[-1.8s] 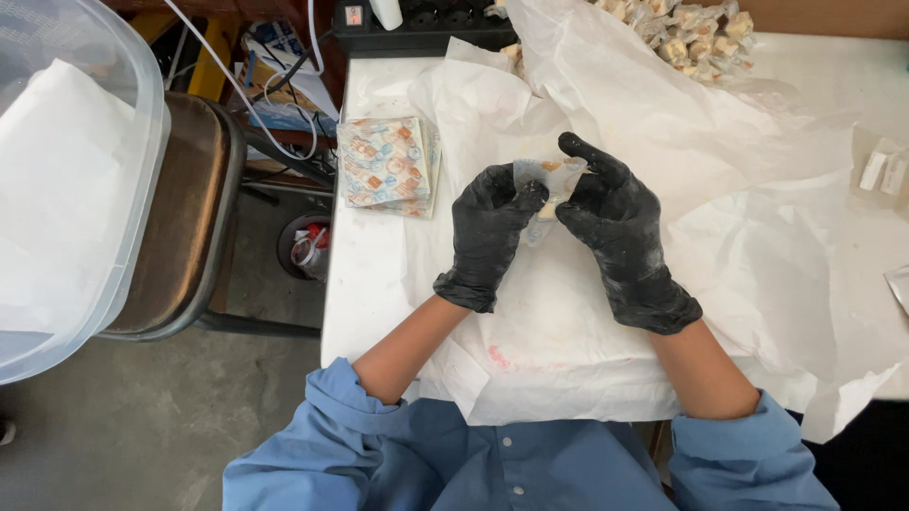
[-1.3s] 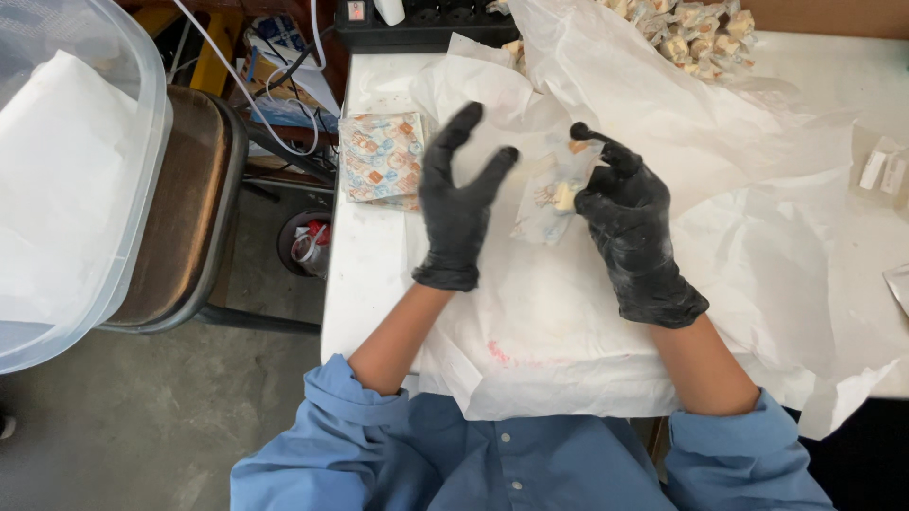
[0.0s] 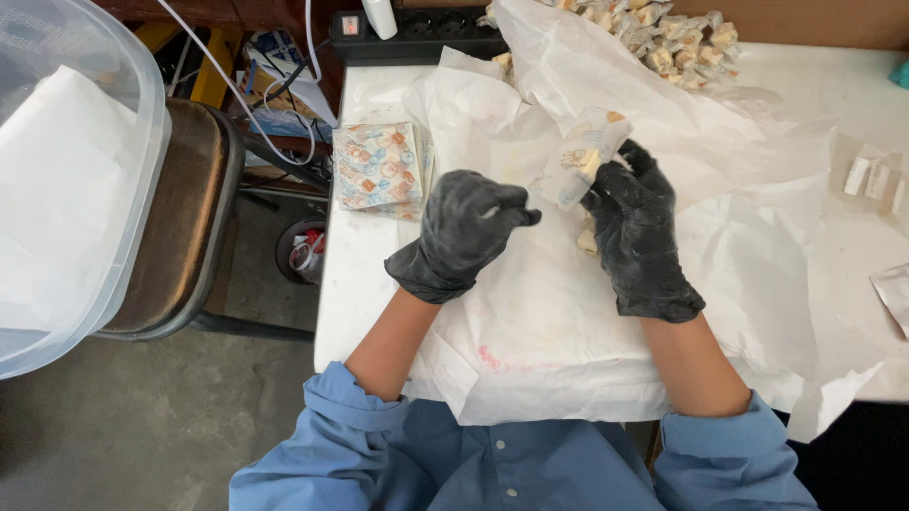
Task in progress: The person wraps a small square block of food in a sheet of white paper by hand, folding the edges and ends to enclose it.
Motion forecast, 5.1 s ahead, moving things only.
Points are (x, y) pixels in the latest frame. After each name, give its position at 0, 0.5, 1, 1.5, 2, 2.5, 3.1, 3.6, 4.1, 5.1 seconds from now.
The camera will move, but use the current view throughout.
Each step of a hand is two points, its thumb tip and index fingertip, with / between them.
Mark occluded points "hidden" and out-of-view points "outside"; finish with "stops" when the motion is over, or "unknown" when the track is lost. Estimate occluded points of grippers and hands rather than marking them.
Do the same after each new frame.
translucent printed candy wrapper: (585, 159) (567, 176) (542, 176) (537, 190) (529, 192) (521, 188) (519, 195) (529, 202) (520, 212) (535, 160)
small cream nougat block: (588, 162) (567, 180) (545, 182) (543, 191) (540, 192) (538, 189) (537, 194) (547, 205) (541, 217) (552, 168)
left hand: (544, 216)/(537, 201) (564, 208)/(557, 161) (555, 202)/(546, 171) (552, 198)/(539, 159) (545, 191)/(527, 159) (547, 193)/(534, 168) (548, 202)/(528, 177) (557, 213)/(539, 189) (553, 225)/(542, 210) (545, 198)/(528, 148)
right hand: (599, 166)/(613, 137) (564, 195)/(600, 156) (565, 193)/(609, 152) (548, 198)/(568, 181) (538, 208)/(560, 180) (550, 198)/(569, 179) (548, 210)/(566, 188) (558, 212)/(570, 195) (562, 212)/(559, 197) (565, 181)/(582, 165)

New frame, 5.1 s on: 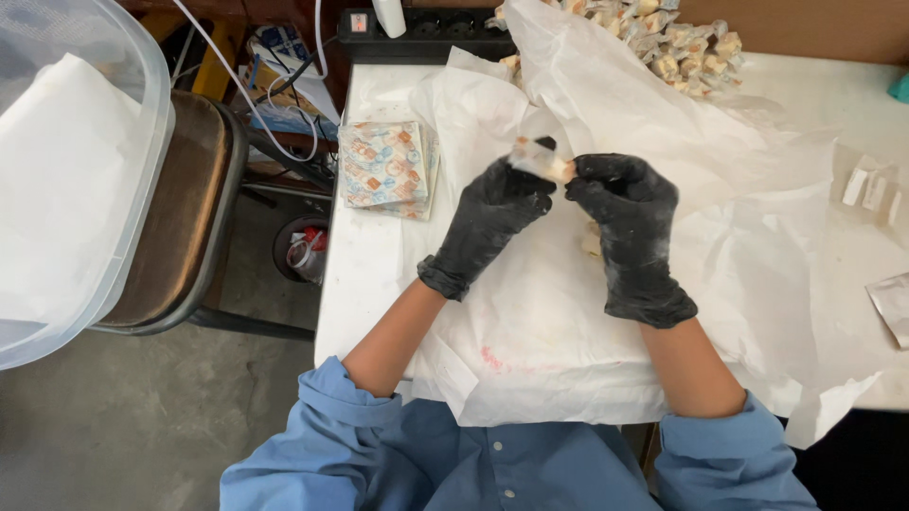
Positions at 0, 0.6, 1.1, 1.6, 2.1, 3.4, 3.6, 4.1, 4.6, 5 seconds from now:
translucent printed candy wrapper: (543, 162) (521, 174) (549, 188) (556, 200) (544, 207) (541, 203) stops
small cream nougat block: (560, 170) (534, 184) (537, 192) (540, 199) (543, 207) (541, 203) (541, 206) (539, 200) stops
left hand: (552, 200)/(536, 150) (555, 192)/(531, 152) (558, 210)/(544, 163) (556, 212)/(551, 173) (558, 217)/(556, 180) stops
right hand: (571, 184)/(589, 169) (542, 194)/(556, 172) (550, 207)/(579, 162) (547, 201)/(565, 178) (555, 206)/(567, 186) (555, 216)/(573, 186) (567, 202)/(574, 183) (561, 211)/(572, 185) (560, 212)/(569, 192) (562, 207)/(563, 190)

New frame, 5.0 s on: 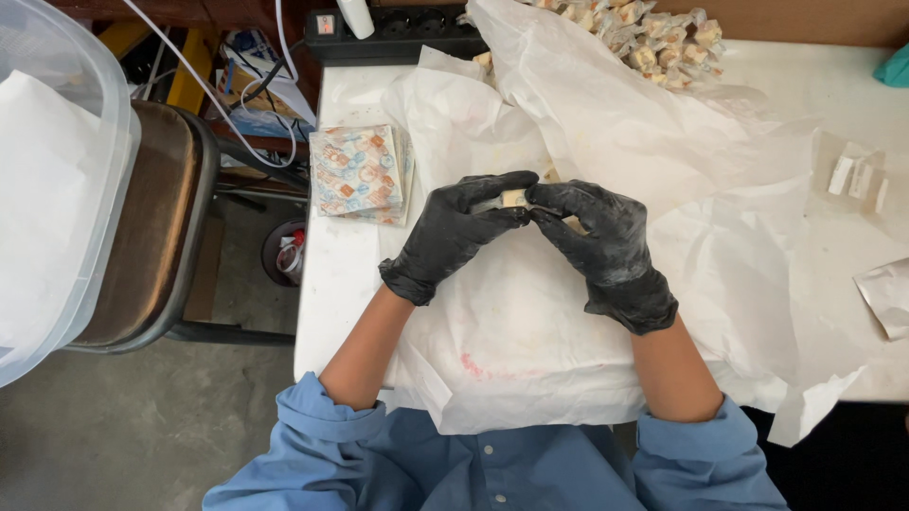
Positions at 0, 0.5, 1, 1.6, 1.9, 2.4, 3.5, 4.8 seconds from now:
translucent printed candy wrapper: (514, 200) (515, 203) (520, 209) (522, 194) (528, 186) (529, 191) (521, 189) hidden
small cream nougat block: (514, 199) (513, 203) (520, 209) (517, 195) (531, 184) (531, 191) (521, 189) hidden
left hand: (537, 218)/(530, 179) (537, 222)/(531, 180) (533, 224)/(532, 188) (527, 199)/(525, 177) (531, 195)/(516, 138) (538, 204)/(526, 171) (509, 187)/(504, 169) (462, 173)/(488, 137)
right hand: (538, 207)/(538, 191) (541, 211)/(547, 186) (545, 213)/(552, 192) (535, 205)/(550, 182) (551, 197)/(566, 173) (552, 202)/(556, 183) (544, 201)/(559, 177) (625, 94)/(611, 62)

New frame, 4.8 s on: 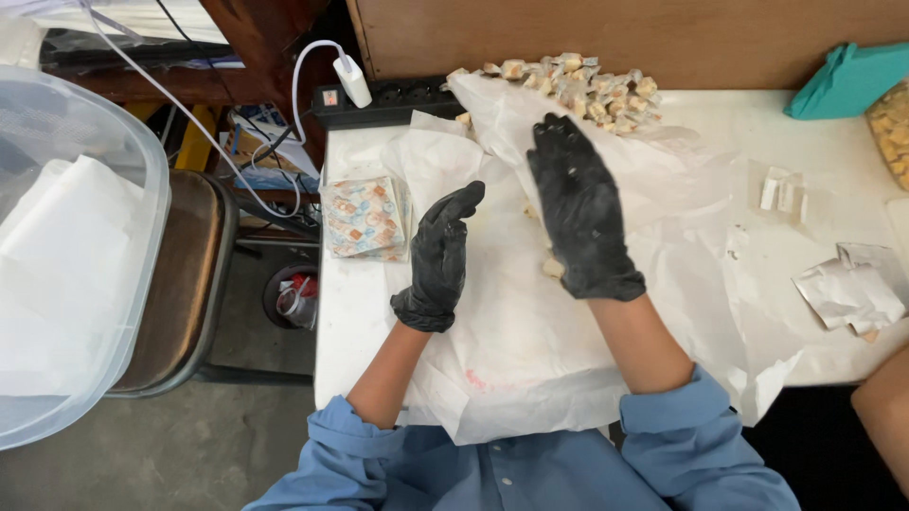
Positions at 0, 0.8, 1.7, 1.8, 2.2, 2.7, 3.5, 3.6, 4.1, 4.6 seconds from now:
translucent printed candy wrapper: (361, 213) (350, 214) (504, 230) (523, 237) (539, 244) (540, 242) (528, 227) (530, 226) (508, 197) (506, 211)
left hand: (457, 219)/(475, 189) (326, 217)/(344, 200) (478, 225)/(488, 206) (476, 247)/(507, 224) (499, 237)/(511, 237) (526, 235)/(516, 219) (517, 227)/(509, 182) (510, 235)/(506, 185) (499, 194)/(490, 174) (503, 213)/(489, 195)
right hand: (579, 149)/(566, 126) (398, 242)/(383, 222) (517, 232)/(522, 204) (540, 227)/(543, 226) (558, 242)/(569, 233) (552, 243)/(571, 229) (565, 243)/(559, 240) (560, 241)/(564, 230) (552, 283)/(545, 265) (510, 225)/(540, 205)

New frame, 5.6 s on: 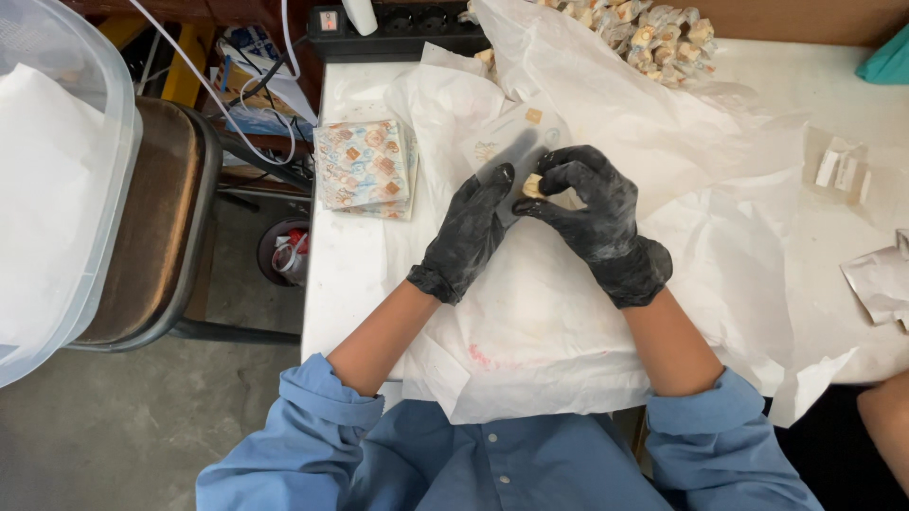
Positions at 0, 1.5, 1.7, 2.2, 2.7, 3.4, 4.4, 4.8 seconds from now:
translucent printed candy wrapper: (517, 159) (518, 174) (530, 183) (530, 184) (532, 184) (546, 167) stops
small cream nougat block with pistachio: (534, 186) (543, 200) (548, 197) (545, 200) (545, 200) (566, 178) (532, 187) (540, 186)
left hand: (519, 152)/(527, 138) (516, 183)/(513, 170) (518, 195)/(517, 179) (517, 205)/(521, 191) (510, 241)/(519, 210) (499, 181)/(525, 161) (540, 198)/(522, 174) (545, 197)/(528, 168)
right hand: (516, 198)/(544, 185) (539, 220)/(554, 198) (546, 215)/(559, 197) (544, 216)/(557, 196) (551, 204)/(562, 198) (558, 191)/(581, 174) (546, 215)/(546, 192) (563, 198)/(573, 168)

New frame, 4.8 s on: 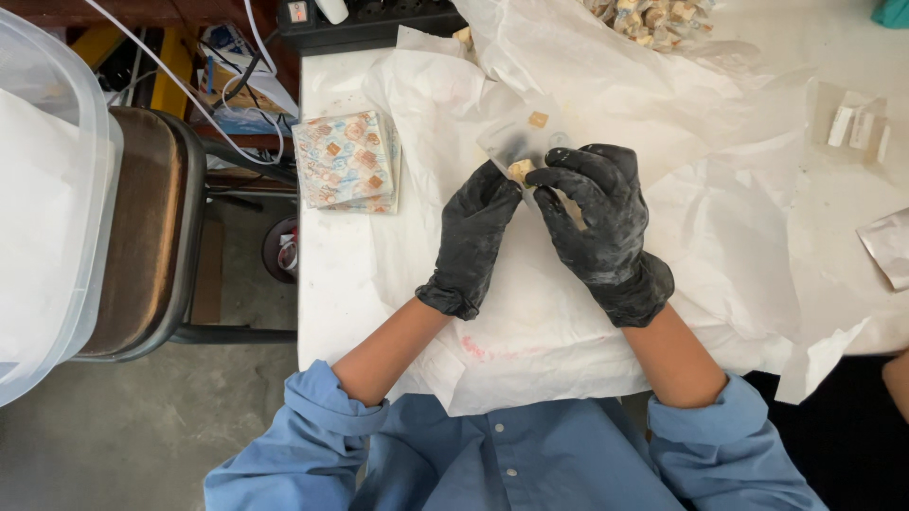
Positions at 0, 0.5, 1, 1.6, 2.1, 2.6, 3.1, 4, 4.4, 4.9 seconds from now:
translucent printed candy wrapper: (523, 149) (520, 162) (515, 157) (517, 148) (511, 166) (521, 163) (524, 167) (511, 165) (503, 177) (492, 162)
small cream nougat block with pistachio: (520, 170) (516, 182) (532, 166) (603, 133) (527, 182) (532, 175) (529, 181) (516, 169) (509, 179) (493, 163)
left hand: (526, 182)/(509, 151) (505, 215)/(496, 178) (505, 210)/(498, 181) (487, 201)/(493, 178) (499, 217)/(504, 182) (508, 218)/(515, 196) (520, 221)/(513, 181) (490, 181)/(513, 162) (489, 137)/(515, 125) (513, 152)/(507, 131)
right hand: (545, 182)/(553, 149) (522, 203)/(526, 172) (527, 182)/(562, 151) (586, 154)/(621, 134) (537, 183)/(550, 169) (535, 183)/(551, 169) (533, 200)/(560, 166) (524, 200)/(529, 170) (526, 189)/(533, 162) (537, 174)/(579, 110)

